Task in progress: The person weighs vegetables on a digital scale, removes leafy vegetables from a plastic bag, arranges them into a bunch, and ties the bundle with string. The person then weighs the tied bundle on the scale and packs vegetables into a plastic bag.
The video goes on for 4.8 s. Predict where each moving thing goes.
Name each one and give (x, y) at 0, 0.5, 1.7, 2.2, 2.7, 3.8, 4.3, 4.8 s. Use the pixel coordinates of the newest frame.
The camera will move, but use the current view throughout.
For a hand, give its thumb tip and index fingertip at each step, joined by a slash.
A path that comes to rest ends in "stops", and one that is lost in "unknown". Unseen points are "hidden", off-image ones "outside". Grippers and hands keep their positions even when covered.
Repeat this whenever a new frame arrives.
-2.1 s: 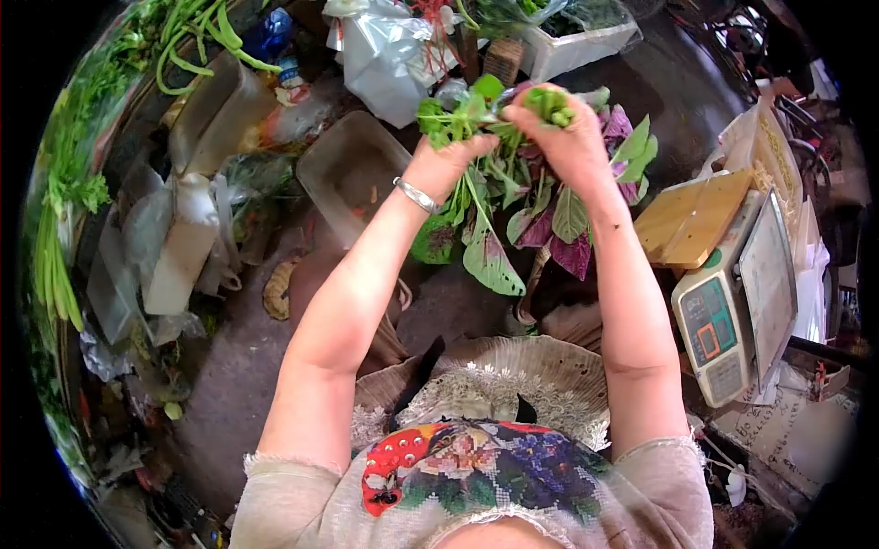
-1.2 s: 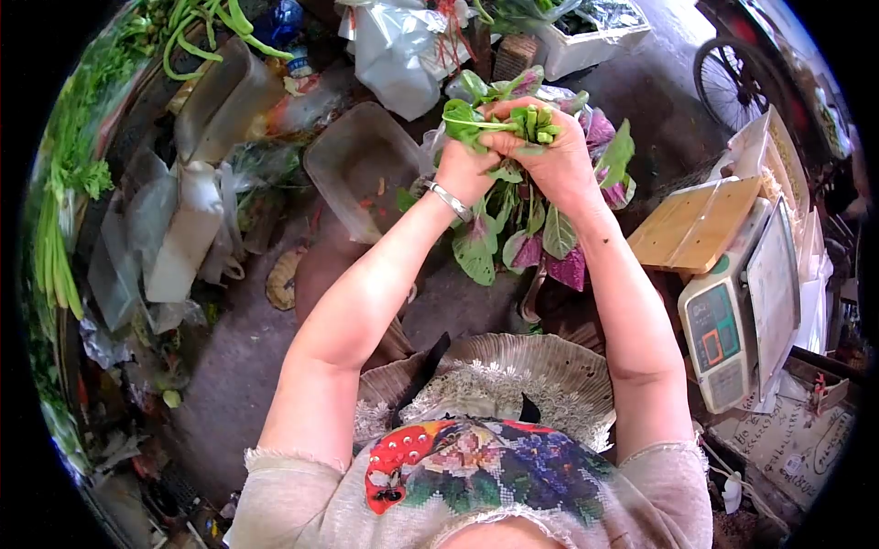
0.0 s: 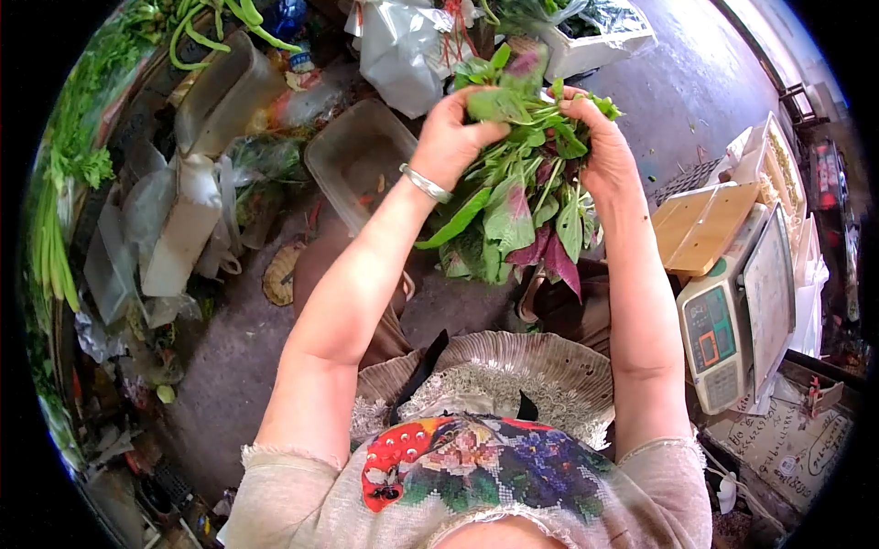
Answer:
large bunch of green and purple amaranth: (538, 192) (613, 178) (557, 200) (530, 202) (535, 201) (552, 187) (548, 200) (511, 233)
few loose amaranth sprigs: (501, 117) (436, 93) (444, 111) (446, 101) hidden hidden hidden hidden
left hand: (503, 125)/(508, 93) (423, 80)/(419, 47) (445, 81)/(454, 60) (447, 72)/(441, 45) (503, 133)/(518, 108) (560, 182)/(529, 106) (571, 203)/(531, 74) (554, 216)/(558, 161)
right hand: (568, 103)/(562, 92) (602, 112)/(603, 101) (535, 136)/(531, 123) (507, 134)/(509, 128) (543, 113)/(542, 111) (592, 101)/(595, 100) (562, 111)/(568, 108) (513, 155)/(506, 107)

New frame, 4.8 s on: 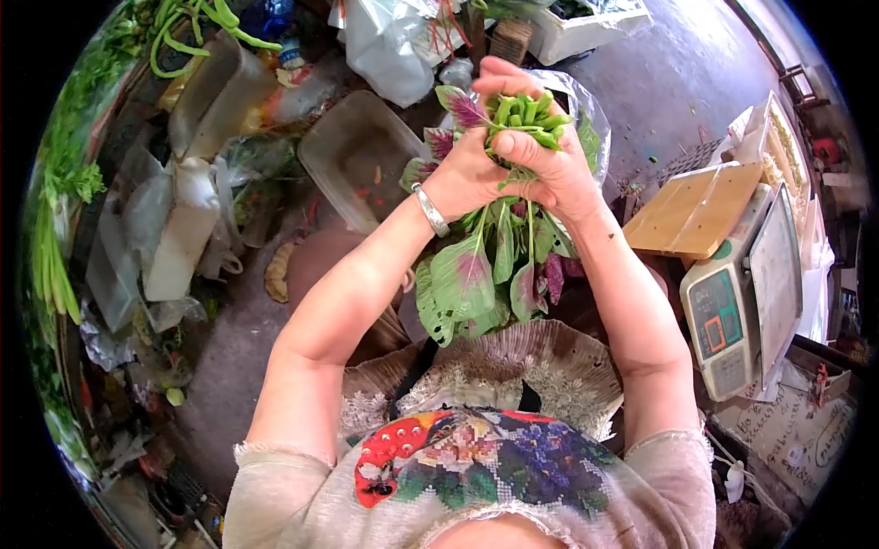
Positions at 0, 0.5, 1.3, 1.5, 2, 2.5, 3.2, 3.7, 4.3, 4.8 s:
large bunch of green and purple amaranth: (501, 220) (497, 221) (454, 216) (448, 215) (415, 199) (428, 191) (435, 187) (428, 198) stops
handful of leafy amaranth stalks: hidden hidden hidden hidden hidden hidden hidden hidden (550, 159) (567, 124)
left hand: (548, 200)/(550, 143) (522, 152)/(519, 119) (472, 165)/(478, 145) (450, 144)/(442, 145) (443, 165)/(426, 174) (432, 205)/(434, 161) (440, 208)/(440, 165) (444, 206)/(432, 173) (462, 199)/(452, 174) (453, 156)/(449, 139)
right hand: (497, 138)/(489, 88) (478, 180)/(530, 51) (455, 228)/(448, 167) (478, 181)/(466, 123) (515, 164)/(507, 158) (544, 176)/(539, 174) (546, 186)/(544, 183) (550, 194)/(553, 187) (570, 183)/(569, 180) (564, 131)/(568, 104)

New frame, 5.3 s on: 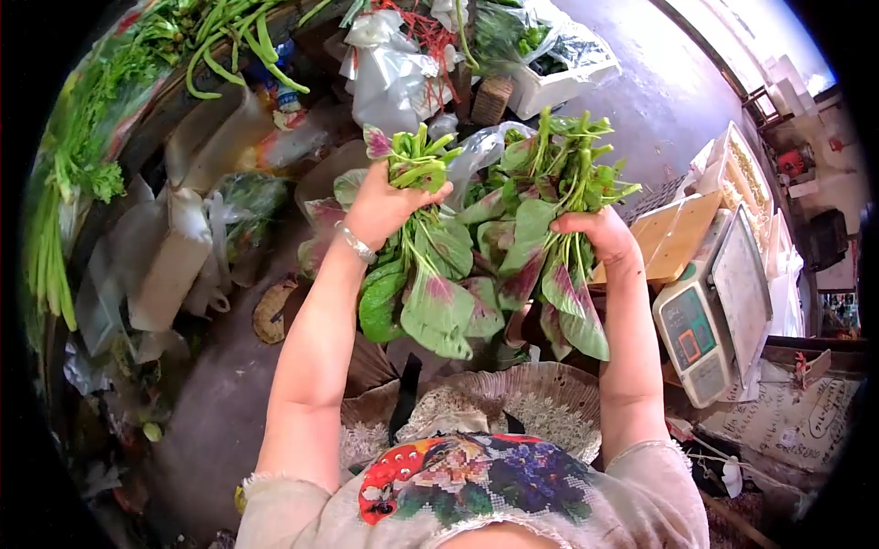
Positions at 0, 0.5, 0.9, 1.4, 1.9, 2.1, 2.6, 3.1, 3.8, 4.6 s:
large bunch of green and purple amaranth: (419, 240) (447, 230) (457, 240) (481, 247) (473, 237) (478, 225) (484, 230) (467, 226) (466, 235) (461, 225)
handful of leafy amaranth stalks: (560, 220) (537, 238) (534, 246) (527, 286) hidden hidden hidden hidden hidden hidden
left hand: (447, 189)/(440, 173) (486, 190)/(487, 149) (501, 200)/(492, 149) (511, 220)/(505, 173) (463, 175)/(458, 154) (469, 173)/(464, 145) (489, 186)/(480, 139) (456, 182)/(457, 146) (460, 169)/(451, 153) (453, 167)/(442, 147)
right hand: (560, 223)/(554, 194) (528, 245)/(516, 209) (515, 244)/(502, 213) (493, 248)/(487, 211) (515, 207)/(504, 195) (530, 184)/(523, 173) (525, 175)/(520, 161) (514, 176)/(505, 163) (486, 205)/(488, 190) (514, 172)/(504, 158)

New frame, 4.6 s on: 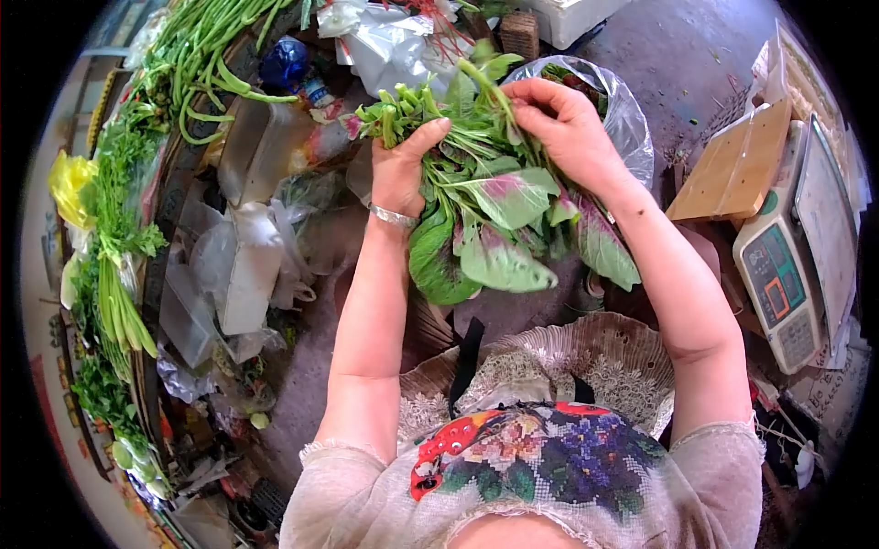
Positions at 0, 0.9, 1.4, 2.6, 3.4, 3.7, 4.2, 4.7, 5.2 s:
large bunch of green and purple amaranth: (474, 185) (480, 190) (474, 185) (480, 193) (493, 199) (502, 203) (482, 191) (459, 188) (396, 154)
clear plastic bag of greens: (584, 117) (584, 117) (584, 117) (584, 117) (584, 117) (584, 117) (584, 117) (584, 117) (573, 139)
left hand: (447, 126)/(432, 107) (485, 149)/(452, 86) (482, 153)/(444, 91) (505, 228)/(470, 90) (524, 186)/(485, 89) (532, 203)/(487, 96) (513, 157)/(489, 100) (435, 130)/(434, 114) (301, 126)/(317, 118)
right hand: (517, 112)/(503, 99) (504, 120)/(497, 105) (504, 126)/(493, 113) (476, 218)/(483, 157) (485, 210)/(487, 173) (495, 208)/(503, 169) (489, 209)/(481, 115) (484, 198)/(476, 111) (575, 61)/(565, 53)

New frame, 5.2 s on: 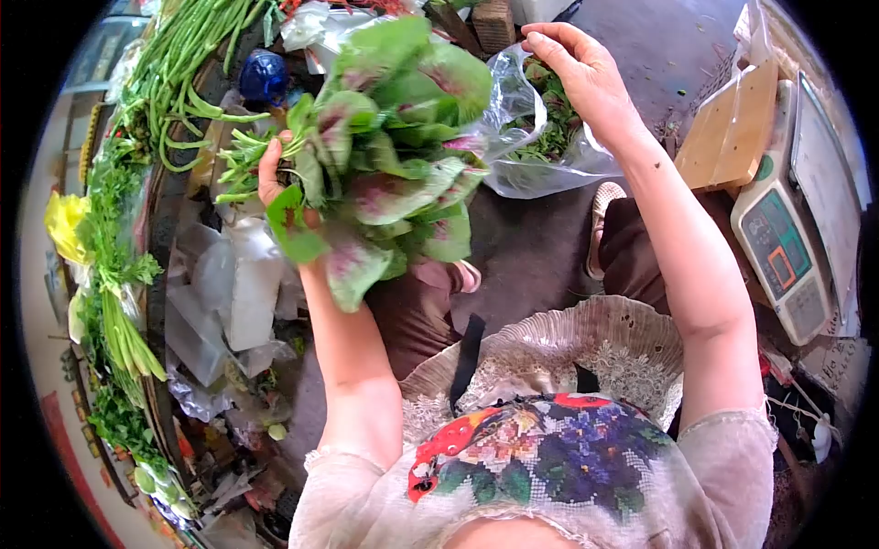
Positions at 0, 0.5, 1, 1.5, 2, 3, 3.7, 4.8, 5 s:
large bunch of green and purple amaranth: (371, 158) (361, 173) (380, 166) (389, 161) (395, 158) (380, 178) (414, 195) (448, 197) (451, 198)
small handful of amaranth stalks: hidden hidden hidden hidden (551, 132) (589, 98) (519, 122) hidden hidden
clear plastic bag of greens: (538, 121) (524, 117) (515, 89) (476, 65) stops
left hand: (274, 143)/(289, 132) (344, 137)/(303, 126) (373, 149)/(335, 130) (385, 156)/(354, 133) (387, 154)/(359, 128) (391, 149)/(356, 116) (444, 175)/(430, 116) (446, 164)/(437, 121) (442, 162)/(438, 123)
right hand: (536, 40)/(527, 33) (561, 110)/(555, 104) (475, 164)/(473, 153) (554, 138)/(561, 133) (540, 125)/(547, 124) (622, 100)/(627, 94) (581, 104)/(560, 87) (430, 133)/(417, 84) (434, 116)/(427, 80)

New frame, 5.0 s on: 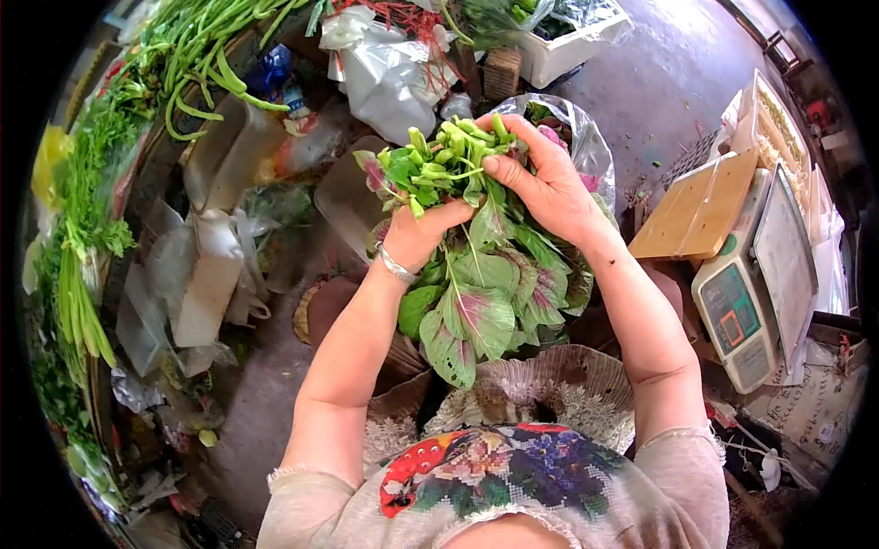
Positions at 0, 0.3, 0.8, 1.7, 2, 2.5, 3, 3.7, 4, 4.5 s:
large bunch of green and purple amaranth: (474, 240) (475, 239) (478, 249) (478, 241) (466, 249) (448, 243) (448, 250) (408, 204) (392, 200) (370, 204)
left hand: (469, 204)/(468, 166) (483, 207)/(464, 147) (494, 253)/(487, 168) (519, 277)/(530, 237) (494, 247)/(489, 205) (456, 194)/(449, 145) (470, 220)/(464, 152) (332, 150)/(344, 138) (346, 161)/(341, 146) (356, 181)/(358, 165)
right hand: (485, 163)/(481, 126) (498, 152)/(484, 121) (484, 166)/(500, 88) (522, 135)/(508, 103) (525, 153)/(519, 142) (474, 174)/(463, 140) (467, 194)/(458, 131) (510, 106)/(504, 89) (509, 111)/(505, 99) (461, 73)/(464, 65)

